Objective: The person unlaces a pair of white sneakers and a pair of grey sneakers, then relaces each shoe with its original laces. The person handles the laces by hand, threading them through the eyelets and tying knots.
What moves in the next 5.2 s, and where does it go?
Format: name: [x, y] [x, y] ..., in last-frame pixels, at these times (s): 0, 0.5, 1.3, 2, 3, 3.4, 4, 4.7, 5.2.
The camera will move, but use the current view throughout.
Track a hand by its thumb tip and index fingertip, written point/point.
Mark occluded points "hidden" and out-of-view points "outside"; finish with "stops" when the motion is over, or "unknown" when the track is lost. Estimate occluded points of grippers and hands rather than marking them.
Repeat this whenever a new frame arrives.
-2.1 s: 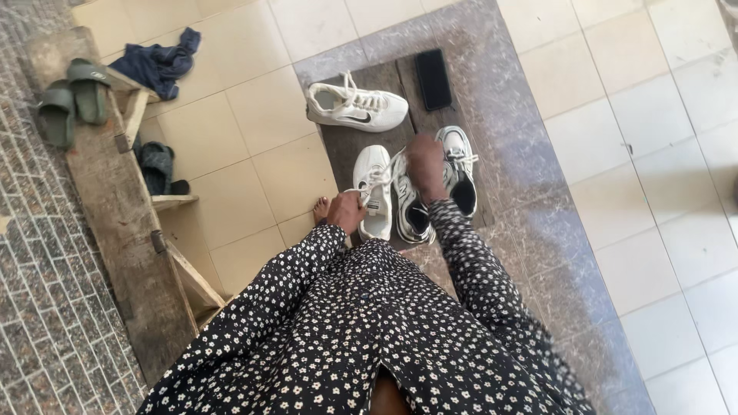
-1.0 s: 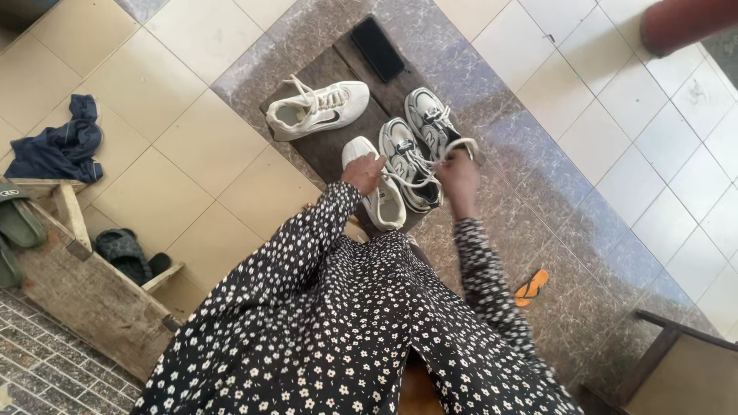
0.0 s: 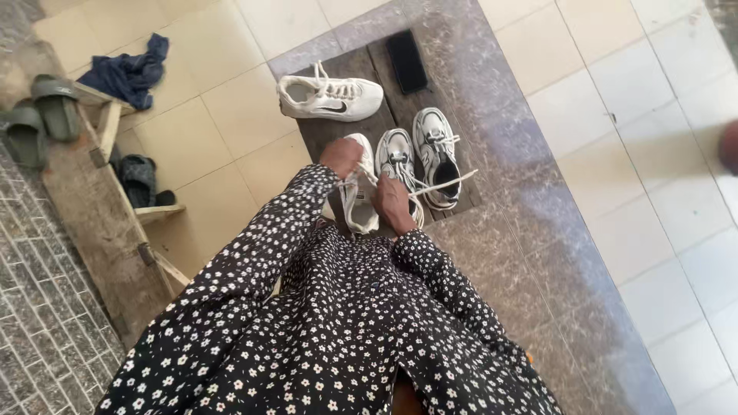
white sneaker: [359, 187] [363, 188] [345, 167] [363, 166] [371, 171] [369, 182] [359, 172] [355, 179] [361, 186]
white sneaker's shoelace: [371, 176] [379, 177] [324, 176] [363, 154] [364, 167] [394, 162] [364, 159] [373, 161] [382, 166]
left hand: [353, 162]/[351, 158] [377, 170]/[377, 169] [279, 182]/[279, 182] [357, 184]/[347, 179] [362, 183]/[356, 182] [358, 195]/[351, 187] [352, 188]/[345, 185] [353, 160]/[350, 157] [371, 163]/[370, 162]
right hand: [376, 183]/[381, 182] [378, 192]/[382, 192] [354, 175]/[360, 169] [375, 147]/[379, 142] [374, 152]/[373, 151] [446, 139]/[451, 136] [382, 143]/[380, 148] [366, 186]/[370, 182] [376, 189]/[381, 182]

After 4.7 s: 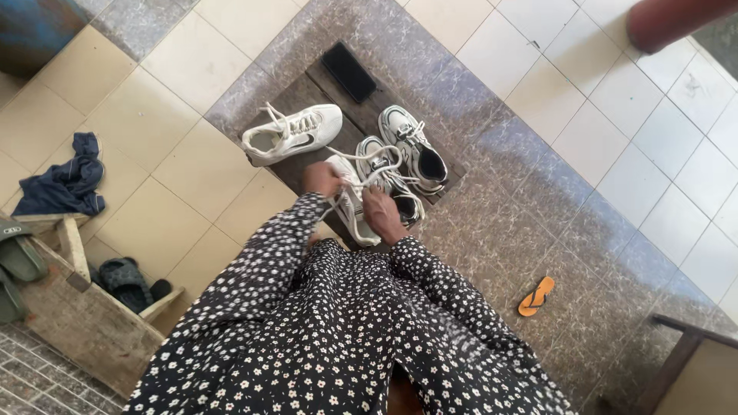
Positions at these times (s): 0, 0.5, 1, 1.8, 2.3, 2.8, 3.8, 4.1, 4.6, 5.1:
white sneaker: [352, 202] [359, 207] [355, 201] [348, 202] [362, 205] [377, 190] [389, 198] [395, 200] [390, 195] [391, 192]
white sneaker's shoelace: [362, 179] [369, 181] [348, 182] [341, 189] [322, 194] [335, 204] [380, 192] [388, 192] [393, 174] [388, 173]
left hand: [342, 184]/[337, 183] [363, 183]/[361, 182] [338, 193]/[340, 179] [329, 177]/[330, 162] [293, 144]/[296, 143] [383, 214]/[368, 221] [385, 210]/[376, 204] [391, 215]/[384, 211] [380, 205]/[375, 203] [381, 203]/[377, 200]
right hand: [365, 206]/[368, 200] [377, 205]/[379, 197] [375, 200]/[377, 194] [365, 202]/[367, 199] [382, 202]/[385, 201] [375, 175]/[370, 172] [391, 176]/[390, 172] [403, 177]/[390, 168] [409, 159]/[407, 160] [402, 156]/[400, 158]

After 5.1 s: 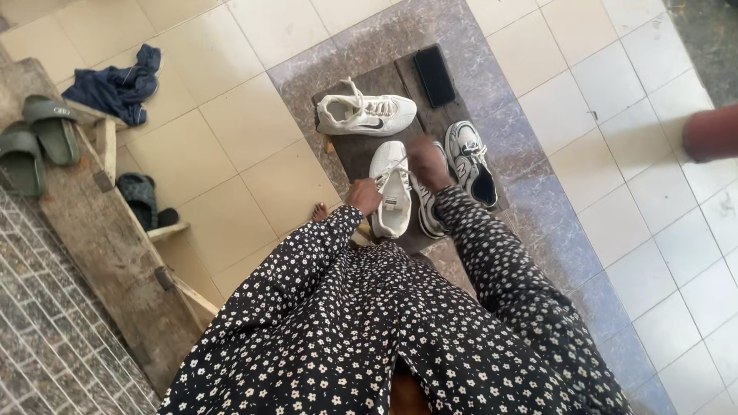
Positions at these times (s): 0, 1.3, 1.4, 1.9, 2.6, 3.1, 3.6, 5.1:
white sneaker: [390, 190] [383, 186] [385, 185] [363, 175] [370, 181] stops
white sneaker's shoelace: [393, 171] [408, 179] [407, 181] [377, 163] [361, 177] [361, 177] [361, 177] [372, 169]
grey sneaker's white shoelace: [424, 175] [424, 175] [424, 175] [424, 175] [413, 187] [448, 168] stops
left hand: [377, 197]/[374, 193] [387, 169]/[377, 172] [390, 157]/[386, 171] [380, 175]/[356, 176] [412, 179]/[400, 183] [450, 166]/[442, 196] [512, 197]/[502, 219] [305, 144]/[311, 157]
right hand: [413, 157]/[411, 159] [439, 194]/[433, 201] [423, 200]/[418, 205] [352, 204]/[367, 203] [422, 199]/[426, 200] [468, 192]/[462, 189] [468, 161]/[466, 142] [428, 188]/[421, 181]

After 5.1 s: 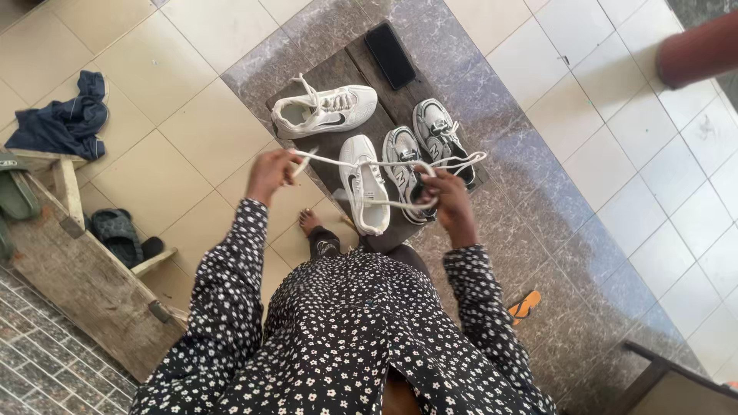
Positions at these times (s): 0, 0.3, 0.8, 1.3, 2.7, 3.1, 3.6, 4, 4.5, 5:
white sneaker: [364, 184] [364, 184] [361, 180] [357, 195] [361, 187] [365, 188] [360, 195] [359, 190] [365, 201] [409, 212]
white sneaker's shoelace: [364, 165] [363, 167] [404, 158] [401, 160] [373, 130] [371, 127] [373, 124] [364, 129] [362, 147] [355, 220]
left hand: [292, 152]/[301, 163] [282, 165]/[273, 158] [344, 169]/[344, 170] [347, 181]/[342, 185] [353, 184]/[351, 184] [357, 183]/[352, 183] [357, 185]/[351, 185] [356, 181]/[349, 189] [357, 201]/[348, 202] [289, 284]/[286, 283]
right hand: [425, 177]/[417, 171] [495, 159]/[493, 141] [503, 138]/[499, 129] [494, 104]/[478, 106] [363, 165]/[363, 158] [360, 168]/[359, 159] [350, 171]/[357, 159] [361, 173]/[365, 163] [383, 209]/[388, 203] [426, 216]/[432, 202]

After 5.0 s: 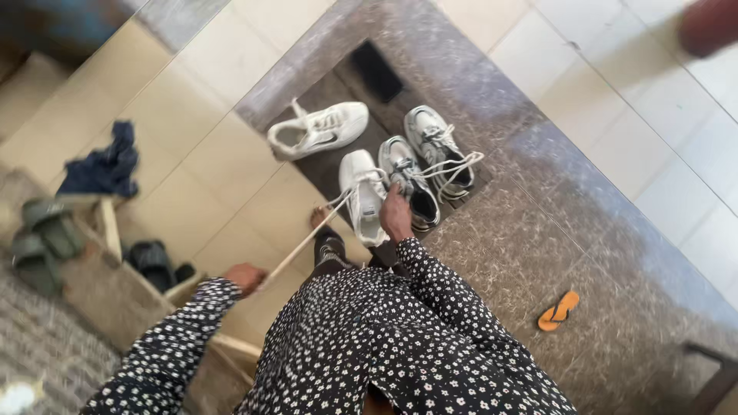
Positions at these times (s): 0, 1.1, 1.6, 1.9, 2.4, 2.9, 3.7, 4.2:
white sneaker: [366, 198] [366, 195] [380, 175] [380, 175] [380, 175] [389, 176] [382, 200] [389, 205]
white sneaker's shoelace: [329, 217] [354, 188] [357, 162] [370, 133] [363, 109] [364, 162] [384, 182] [389, 185]
left hand: [262, 282]/[262, 281] [350, 184]/[350, 198] [342, 130]/[318, 141] [382, 25]/[386, 5] outside/[355, 1] [373, 124]/[385, 118] [385, 181]/[389, 178] [388, 184]/[394, 181]
right hand: [389, 201]/[394, 186] [389, 204]/[390, 191] [366, 194]/[374, 148] [394, 69]/[376, 78] [405, 113]/[404, 104] [409, 183]/[409, 178] [394, 187]/[400, 180] [397, 187]/[403, 183]

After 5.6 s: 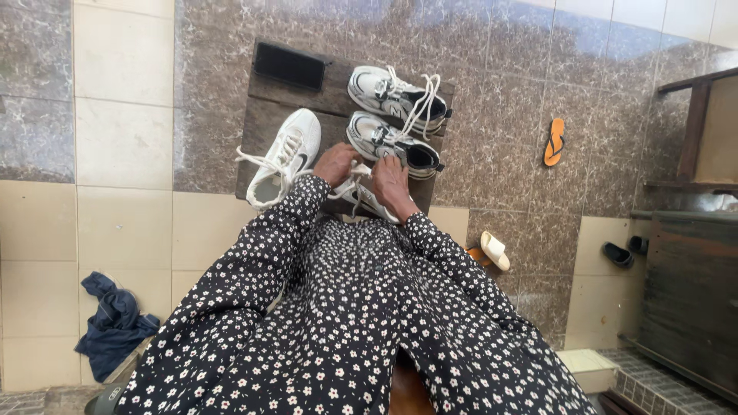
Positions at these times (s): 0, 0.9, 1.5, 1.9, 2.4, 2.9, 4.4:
white sneaker: [363, 193] [400, 196] [452, 219] [449, 231] [406, 254] [406, 254] [365, 191]
white sneaker's shoelace: [356, 178] [499, 195] [527, 194] [464, 188] [412, 177] [437, 212] [329, 171]
left hand: [358, 168]/[357, 163] [361, 179]/[362, 157] [406, 216]/[361, 189] [366, 197]/[353, 187] [302, 166]/[297, 185] [285, 164]/[290, 180] [353, 193]/[349, 193]
right hand: [375, 175]/[376, 169] [596, 226]/[587, 212] [622, 134]/[611, 132] [624, 153]/[620, 140] [560, 111]/[568, 99] [574, 122]/[577, 119] [356, 187]/[355, 187]

